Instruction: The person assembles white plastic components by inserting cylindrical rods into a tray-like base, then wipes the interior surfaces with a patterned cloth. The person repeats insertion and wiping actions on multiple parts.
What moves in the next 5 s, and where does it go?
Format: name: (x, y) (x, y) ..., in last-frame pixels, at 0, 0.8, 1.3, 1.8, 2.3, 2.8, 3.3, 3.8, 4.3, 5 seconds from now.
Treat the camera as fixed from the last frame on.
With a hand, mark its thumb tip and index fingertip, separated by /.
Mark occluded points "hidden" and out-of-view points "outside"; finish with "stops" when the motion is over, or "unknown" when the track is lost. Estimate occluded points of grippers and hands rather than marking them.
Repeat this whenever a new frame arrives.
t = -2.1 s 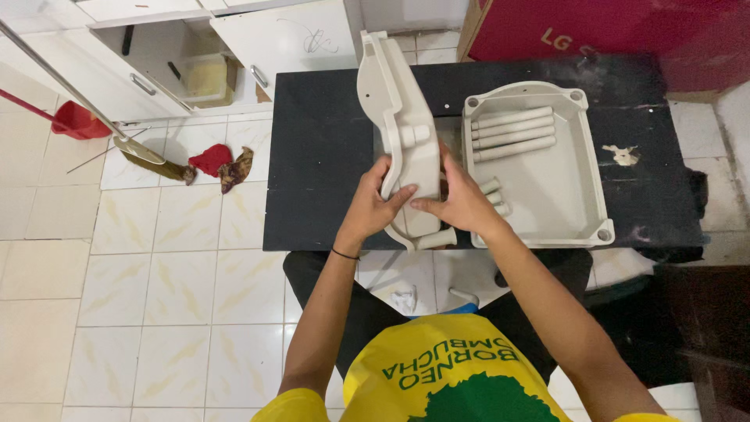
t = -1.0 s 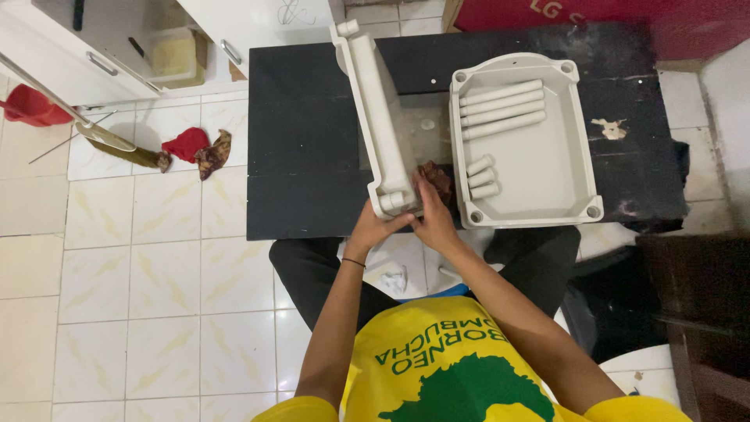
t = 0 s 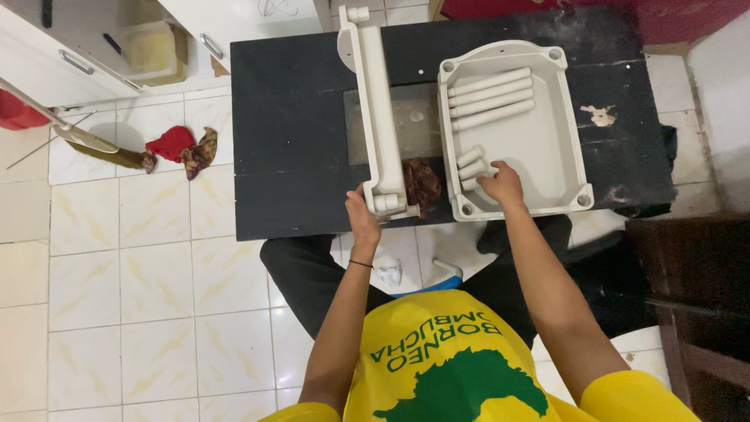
white plastic tray with curved rim: (377, 111) (371, 114) (369, 116) (368, 115) (364, 119) (372, 116) (369, 113) (374, 113) (370, 114) (368, 110)
short white plastic leg: (475, 183) (444, 176) (407, 200) (403, 201) (397, 206) (404, 205) (410, 202) (405, 207) (400, 205) (400, 196)
left hand: (351, 191)/(379, 183) (348, 192)/(374, 184) (357, 191)/(375, 194) (367, 201)/(362, 188) (366, 205)/(360, 190) (373, 197)/(385, 194) (378, 202)/(376, 188) (372, 197)/(382, 192) (368, 195)/(381, 191) (366, 190)/(380, 190)
right hand: (478, 180)/(494, 163) (458, 180)/(465, 166) (418, 208)/(417, 186) (414, 201)/(412, 189) (397, 197)/(401, 189) (407, 180)/(417, 189) (419, 177)/(427, 190) (410, 178)/(419, 188) (400, 182)/(412, 195) (396, 178)/(407, 185)

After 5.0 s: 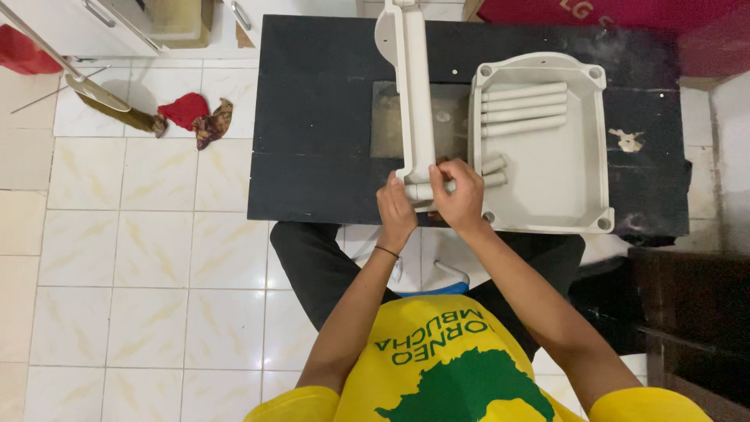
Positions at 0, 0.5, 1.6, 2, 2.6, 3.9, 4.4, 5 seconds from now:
white plastic tray with curved rim: (411, 100) (421, 101) (417, 105) (427, 103) (436, 77) (427, 105) (428, 93) (413, 93)
short white plastic leg: (435, 190) (442, 193) (450, 193) (441, 192) (441, 208) hidden hidden hidden
left hand: (399, 179)/(410, 182) (410, 179)/(422, 181) (412, 169)/(405, 148) (438, 126)/(425, 110) (457, 164)/(438, 129) (435, 220)/(435, 181) (418, 171)/(418, 158) (521, 222)/(526, 207)
right hand: (430, 171)/(440, 180) (448, 168)/(457, 182) (453, 169)/(462, 180) (446, 174)/(450, 171) (449, 136)/(462, 102) (420, 190)/(471, 145) (427, 194)/(472, 145) (491, 170)/(490, 140)

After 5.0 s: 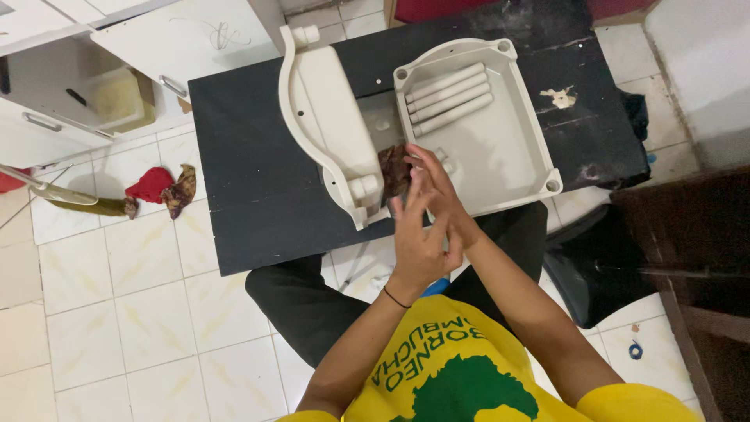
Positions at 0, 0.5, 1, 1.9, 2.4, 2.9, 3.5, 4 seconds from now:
short white plastic leg: (439, 177) (441, 173) (442, 174) (385, 182) (389, 185) (391, 191) (383, 191) (385, 196)
left hand: (449, 227)/(448, 213) (439, 204)/(429, 170) (442, 207)/(422, 170) (330, 174)/(318, 152) (329, 180)/(323, 157) (341, 184)/(335, 159) (336, 186)/(330, 163) (341, 188)/(334, 166)
right hand: (417, 181)/(412, 151) (447, 178)/(444, 158) (443, 185)/(444, 170) (390, 192)/(382, 170) (388, 194)/(381, 174) (387, 179)/(397, 172) (379, 163)/(392, 175) (384, 166)/(402, 182)

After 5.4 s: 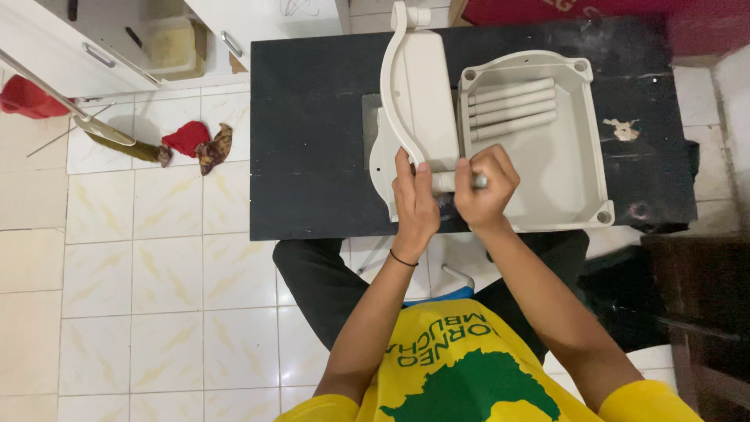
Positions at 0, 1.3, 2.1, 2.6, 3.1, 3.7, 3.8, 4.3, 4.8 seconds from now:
white plastic tray with curved rim: (418, 108) (412, 102) (412, 102) (412, 102) (418, 114) (430, 125) (424, 138) (424, 157) (425, 167)
short white plastic leg: (464, 182) (465, 169) (465, 169) (465, 169) (450, 177) (451, 214) (447, 225) (444, 260) (445, 265)
short white plastic leg: hidden (490, 161) (483, 170) (494, 144) (470, 99) (481, 105) (476, 116) (469, 143) (472, 141)
left hand: (421, 163)/(416, 139) (485, 215)/(476, 188) (495, 198)/(476, 169) (529, 214)/(537, 193) (402, 58)/(355, 35) (438, 111)/(433, 89) (434, 128)/(430, 105) (444, 147)/(412, 87) (425, 153)/(406, 107)
right hand: (466, 156)/(478, 176) (497, 192)/(493, 188) (484, 184)/(478, 169) (504, 135)/(490, 138) (460, 103)/(459, 93) (440, 142)/(478, 86) (440, 143)/(474, 95) (441, 170)/(470, 119) (467, 155)/(472, 133)

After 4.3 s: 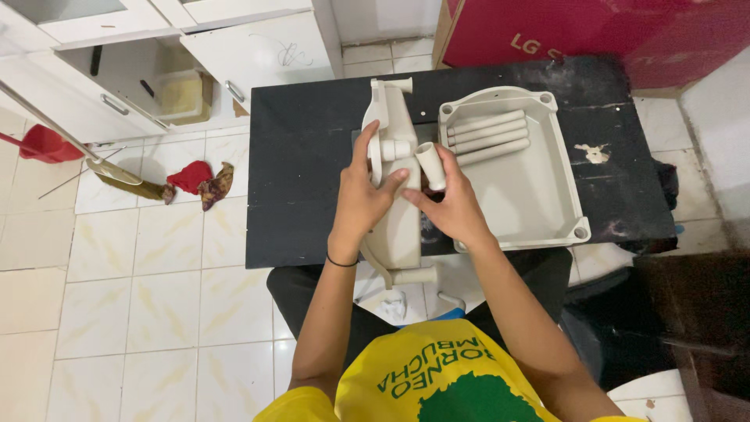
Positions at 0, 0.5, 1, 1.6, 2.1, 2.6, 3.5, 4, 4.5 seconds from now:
white plastic tray with curved rim: (395, 182) (396, 190) (394, 190) (395, 189) (395, 194) (397, 193) (400, 199) stops
short white plastic leg: (418, 275) (419, 280) (420, 282) (422, 280) (434, 286) (426, 288) (425, 297) (422, 293) (416, 301)
short white plastic leg: (431, 166) (430, 164) (426, 168) (427, 172) (423, 192) (425, 200) (432, 208) (430, 206) (425, 215)
left hand: (408, 171)/(376, 120) (393, 177)/(373, 138) (392, 182)/(374, 144) (395, 187)/(377, 147) (403, 204)/(389, 167) (368, 182)/(398, 175) (386, 189)/(407, 184) stops
right hand: (409, 192)/(433, 146) (429, 177)/(431, 157) (425, 174)/(421, 156) (427, 172)/(422, 164) (425, 177)/(428, 174) (426, 172)/(436, 185) (434, 181)/(447, 194) (439, 180)/(453, 205) (420, 198)/(438, 213)

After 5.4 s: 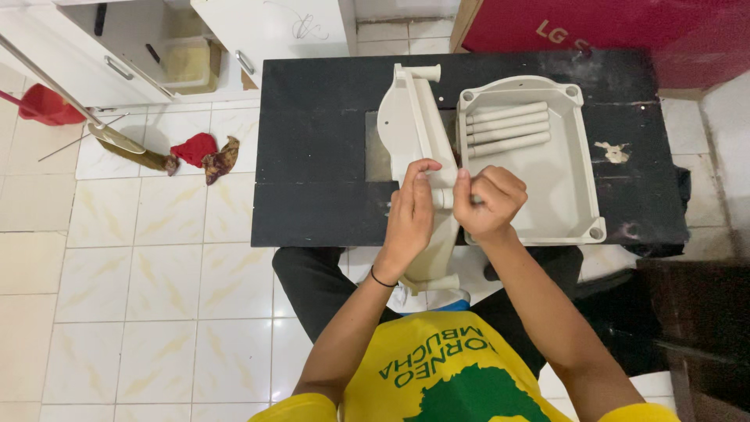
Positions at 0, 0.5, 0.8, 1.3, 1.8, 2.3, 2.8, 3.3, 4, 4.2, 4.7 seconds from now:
white plastic tray with curved rim: (422, 181) (420, 176) (419, 172) (413, 165) (427, 98) (434, 115) (403, 124) (403, 118) (387, 112) (397, 111) (403, 111)
short white plastic leg: (443, 282) (441, 281) (438, 276) (425, 270) (453, 170) (479, 74) (434, 187) (432, 189) (423, 192) (434, 191) (440, 191)
short white plastic leg: (459, 198) (454, 200) (456, 204) (443, 220) (435, 153) (428, 91) (421, 35) (438, 33) (408, 27) (422, 28) (430, 26)
brown patterned cloth: (461, 151) (461, 151) (461, 151) (461, 151) (461, 151) (461, 151) (461, 151) (461, 151) (434, 97) (441, 113) (478, 109)
left hand: (420, 174)/(438, 167) (417, 180)/(432, 170) (427, 188)/(428, 167) (436, 170)/(418, 138) (444, 189)/(427, 143) (430, 214)/(427, 197) (409, 237)/(413, 212) (410, 154)/(369, 120) (391, 164)/(348, 133) (402, 161)/(359, 128) (409, 161)/(362, 123)
right hand: (463, 167)/(475, 193) (457, 171)/(468, 191) (451, 174)/(469, 193) (501, 164)/(447, 172) (520, 131)/(472, 116) (418, 190)/(452, 147) (400, 225)/(434, 191) (400, 229)/(420, 197) (430, 170)/(424, 145) (425, 172)/(429, 164) (500, 161)/(503, 143)

